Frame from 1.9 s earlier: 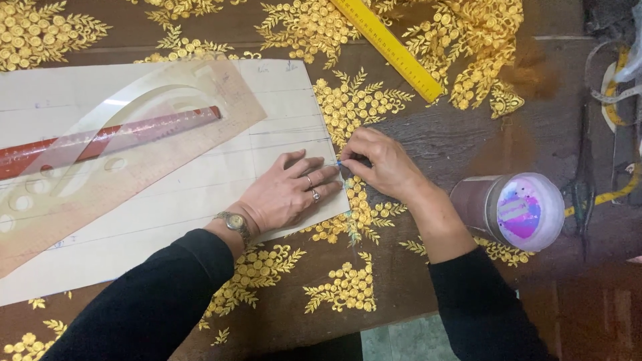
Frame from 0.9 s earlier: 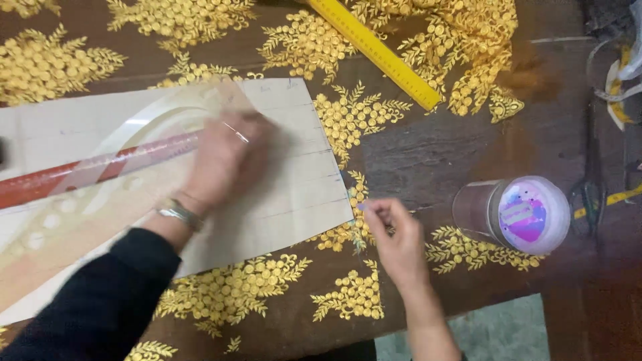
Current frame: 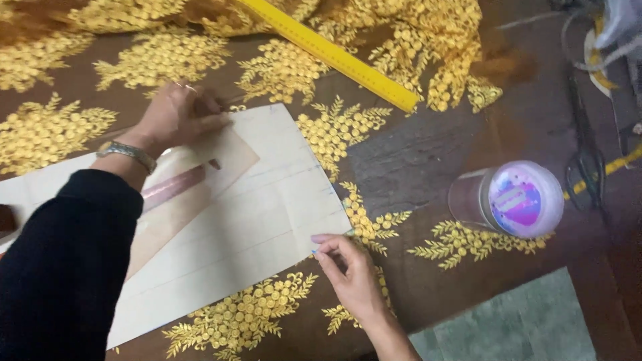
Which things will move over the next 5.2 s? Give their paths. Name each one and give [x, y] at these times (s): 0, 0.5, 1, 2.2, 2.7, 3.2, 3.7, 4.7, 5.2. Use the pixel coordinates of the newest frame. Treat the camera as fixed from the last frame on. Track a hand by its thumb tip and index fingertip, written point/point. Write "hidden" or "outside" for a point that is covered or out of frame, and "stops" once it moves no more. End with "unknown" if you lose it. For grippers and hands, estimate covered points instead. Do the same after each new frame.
small blue tailor's chalk: [315, 252] [316, 250] [315, 248] [335, 180] [335, 181] [364, 174] [384, 203] [397, 279] [416, 292]
left hand: [228, 120]/[217, 119] [225, 117]/[218, 120] [224, 115]/[214, 119] [327, 222]/[338, 196] [327, 224]/[337, 198] [327, 223]/[338, 196] [325, 223]/[338, 198] [251, 352]/[249, 343] outside
right hand: [318, 254]/[319, 254] [321, 254]/[320, 253] [320, 253]/[320, 253] [341, 176]/[339, 177] [341, 176]/[336, 179] [369, 172]/[365, 172] [386, 205]/[386, 198] [403, 278]/[401, 276] [423, 293]/[421, 292]

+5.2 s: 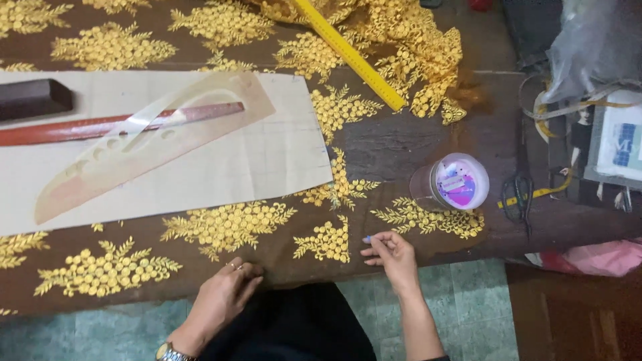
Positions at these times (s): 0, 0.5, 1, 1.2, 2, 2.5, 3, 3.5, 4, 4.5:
small blue tailor's chalk: [367, 240] [382, 226] [401, 221] [407, 221] [382, 227] [318, 245] [344, 235] [355, 196] [361, 194] [371, 200]
left hand: [259, 281]/[259, 276] [276, 292]/[275, 284] [277, 301]/[274, 287] [277, 300]/[276, 288] [231, 282]/[237, 272] [100, 250]/[116, 239] [108, 214]/[115, 204] [117, 204]/[113, 206] [123, 199]/[115, 207] [122, 200]/[112, 210]
right hand: [373, 240]/[372, 241] [387, 229]/[387, 230] [403, 222]/[403, 223] [410, 222]/[410, 222] [385, 226]/[386, 228] [315, 251]/[322, 245] [342, 239]/[347, 235] [355, 197]/[355, 195] [363, 196]/[362, 195] [371, 202]/[372, 200]

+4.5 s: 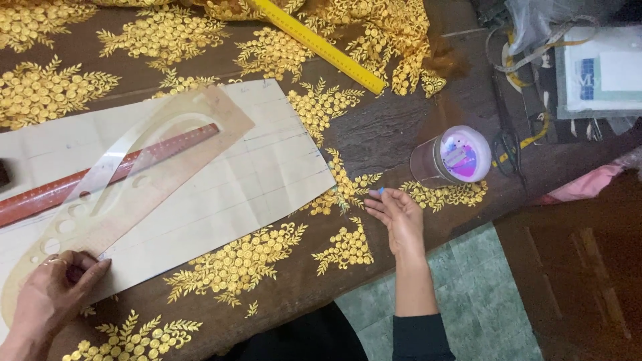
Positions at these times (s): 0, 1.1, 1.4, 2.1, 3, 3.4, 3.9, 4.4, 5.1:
small blue tailor's chalk: [381, 191] [380, 189] [378, 190] [374, 188] [356, 186] [352, 184] [352, 183] [349, 182] [343, 185]
left hand: [106, 264]/[97, 278] [107, 265]/[98, 277] [108, 264]/[100, 276] [114, 261]/[105, 267] [116, 264]/[108, 268] [114, 263]/[107, 272] stops
right hand: [382, 193]/[381, 190] [381, 192]/[381, 190] [380, 193]/[379, 190] [376, 191]/[375, 189] [357, 189]/[355, 186] [354, 186]/[353, 183] [353, 187]/[352, 184] [350, 187]/[350, 184] [345, 188]/[345, 185]

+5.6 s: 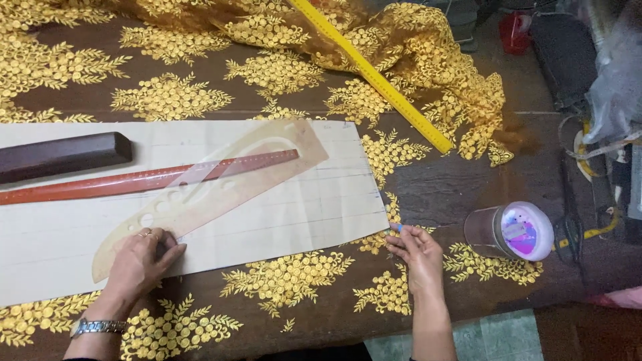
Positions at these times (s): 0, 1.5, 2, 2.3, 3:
small blue tailor's chalk: [399, 228] [402, 230] [336, 226] [349, 215] [355, 216]
right hand: [401, 230]/[400, 228] [400, 236]/[398, 232] [338, 228]/[339, 233] [351, 220]/[352, 223] [356, 219]/[361, 204]

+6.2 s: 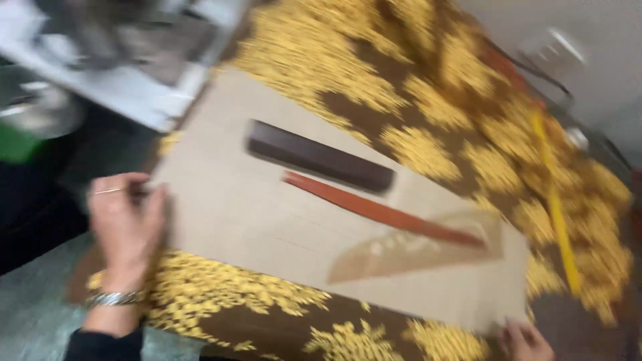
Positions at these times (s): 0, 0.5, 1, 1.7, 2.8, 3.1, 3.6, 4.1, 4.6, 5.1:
small blue tailor's chalk: hidden [515, 322] [519, 321] [506, 325] [501, 325] [508, 329] [546, 331] [524, 301] [514, 282] [519, 284]
translucent French curve ruler: [421, 248] [421, 248] [421, 248] [380, 232] [382, 263] [388, 265] [416, 277] [415, 273] stops
left hand: [159, 189]/[145, 182] [418, 277]/[437, 265] [450, 270]/[474, 259] [394, 222]/[405, 209] [410, 263]/[419, 244] [418, 267]/[428, 250] [489, 304]/[500, 300] [492, 312]/[503, 299] stops
right hand: [509, 319]/[509, 324] [520, 325]/[518, 324] [523, 325]/[516, 323] [508, 327]/[508, 333] [505, 329]/[497, 325] [512, 332]/[505, 328] [551, 336]/[546, 332] [529, 304]/[524, 301] [518, 287]/[519, 285] [524, 286]/[521, 284]

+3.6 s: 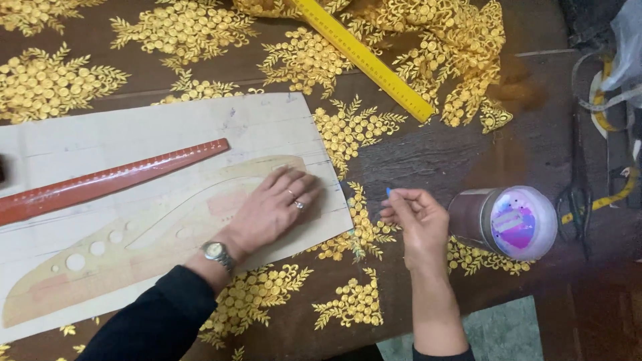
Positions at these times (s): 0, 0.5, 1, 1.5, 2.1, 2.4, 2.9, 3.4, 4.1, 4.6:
small blue tailor's chalk: [389, 192] [350, 171] [336, 153] [332, 155] stops
left hand: [304, 205]/[319, 190] [318, 209]/[330, 183] [316, 207]/[332, 178] stops
right hand: [393, 196]/[394, 192] [354, 172]/[355, 170] [344, 156]/[343, 153] [338, 153]/[334, 153] [340, 154]/[331, 153] [339, 153]/[326, 149] [335, 153]/[329, 152] [337, 152]/[335, 153] [335, 159]/[335, 159] [336, 161]/[336, 159]

